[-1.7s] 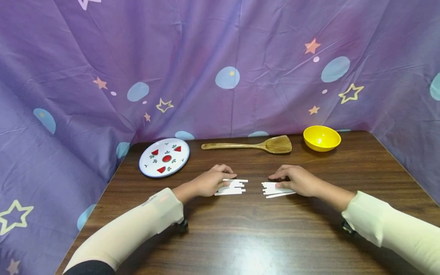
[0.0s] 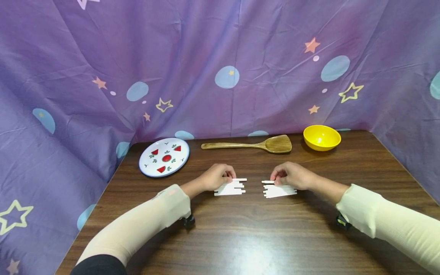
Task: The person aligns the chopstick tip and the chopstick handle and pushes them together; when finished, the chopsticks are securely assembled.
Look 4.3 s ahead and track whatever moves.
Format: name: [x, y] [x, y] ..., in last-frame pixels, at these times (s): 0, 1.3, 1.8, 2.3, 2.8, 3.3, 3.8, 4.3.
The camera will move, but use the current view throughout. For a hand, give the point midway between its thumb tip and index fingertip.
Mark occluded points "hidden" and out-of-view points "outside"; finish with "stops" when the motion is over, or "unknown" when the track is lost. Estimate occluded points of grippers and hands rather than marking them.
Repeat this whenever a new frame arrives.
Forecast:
white chopstick handle: [234, 180] [240, 167] [239, 165] [240, 166] [241, 167] [241, 165] [241, 167] [240, 169]
white chopstick tip: [274, 182] [267, 165] [267, 165] [267, 166] [267, 166] [267, 165] [265, 167] [264, 169]
left hand: [239, 178] [250, 168] [250, 165] [252, 165] [253, 167] [254, 166] [254, 168] [250, 168]
right hand: [278, 181] [267, 165] [266, 165] [265, 166] [265, 167] [264, 166] [262, 168] [261, 169]

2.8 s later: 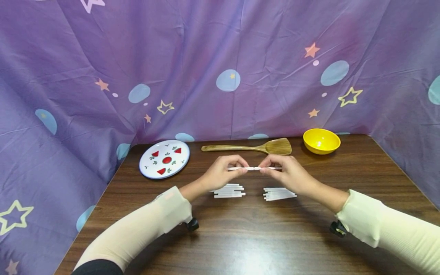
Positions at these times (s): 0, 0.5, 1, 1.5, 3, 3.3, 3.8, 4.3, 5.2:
white chopstick handle: [241, 169] [241, 167] [241, 169] [241, 172] [227, 192] [204, 200] [175, 212] [169, 215] [168, 216]
white chopstick tip: [267, 169] [267, 168] [266, 170] [265, 171] [231, 161] [208, 170] [177, 185] [174, 189] [174, 191]
left hand: [254, 169] [254, 168] [254, 170] [251, 170] [236, 177] [214, 186] [185, 196] [182, 201] [182, 201]
right hand: [265, 170] [264, 169] [263, 170] [261, 171] [250, 158] [261, 173] [273, 185] [274, 188] [274, 189]

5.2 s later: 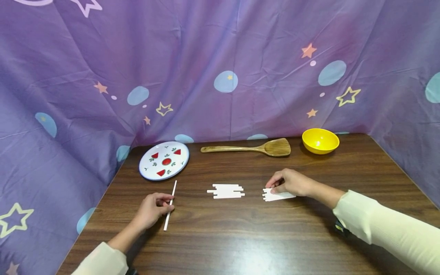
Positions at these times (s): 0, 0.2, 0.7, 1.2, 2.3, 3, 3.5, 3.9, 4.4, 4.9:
white chopstick handle: [225, 185] [225, 185] [225, 185] [225, 185] [227, 185] [229, 181] [235, 176] stops
white chopstick tip: [271, 189] [271, 189] [271, 189] [271, 189] [272, 188] [273, 184] [269, 173] [263, 172] stops
left hand: [181, 202] [181, 200] [197, 185] [222, 178] [237, 184] [241, 180] [247, 175] [250, 174] stops
right hand: [273, 189] [273, 189] [273, 189] [272, 189] [273, 189] [272, 184] [266, 173] [262, 174] stops

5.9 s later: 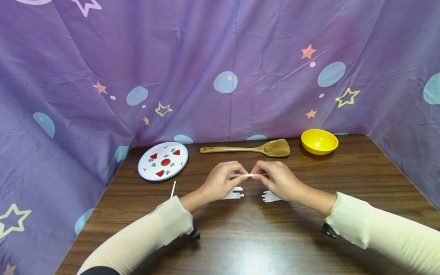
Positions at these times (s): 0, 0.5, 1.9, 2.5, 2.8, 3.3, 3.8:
white chopstick handle: [239, 176] [238, 177] [244, 201] [220, 214] [197, 219] [172, 217] [169, 216]
white chopstick tip: [261, 176] [260, 177] [248, 168] [226, 182] [203, 188] [177, 190] [177, 190]
left hand: [254, 176] [252, 177] [253, 184] [231, 197] [209, 202] [186, 201] [185, 200]
right hand: [258, 176] [255, 178] [253, 158] [269, 177] [276, 183] [275, 188] [275, 189]

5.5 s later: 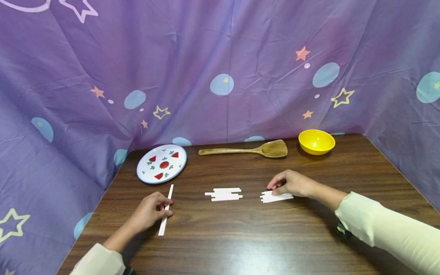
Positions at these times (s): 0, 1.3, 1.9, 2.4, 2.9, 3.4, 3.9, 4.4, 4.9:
white chopstick handle: [227, 189] [227, 189] [230, 188] [230, 188] [230, 184] [233, 173] stops
white chopstick tip: [270, 192] [270, 192] [270, 192] [271, 192] [271, 187] [268, 171] [262, 172] stops
left hand: [180, 206] [231, 185] [237, 186] [237, 187] [240, 182] [247, 173] [250, 171] stops
right hand: [274, 190] [274, 191] [274, 192] [275, 192] [274, 186] [268, 172] [260, 172] stops

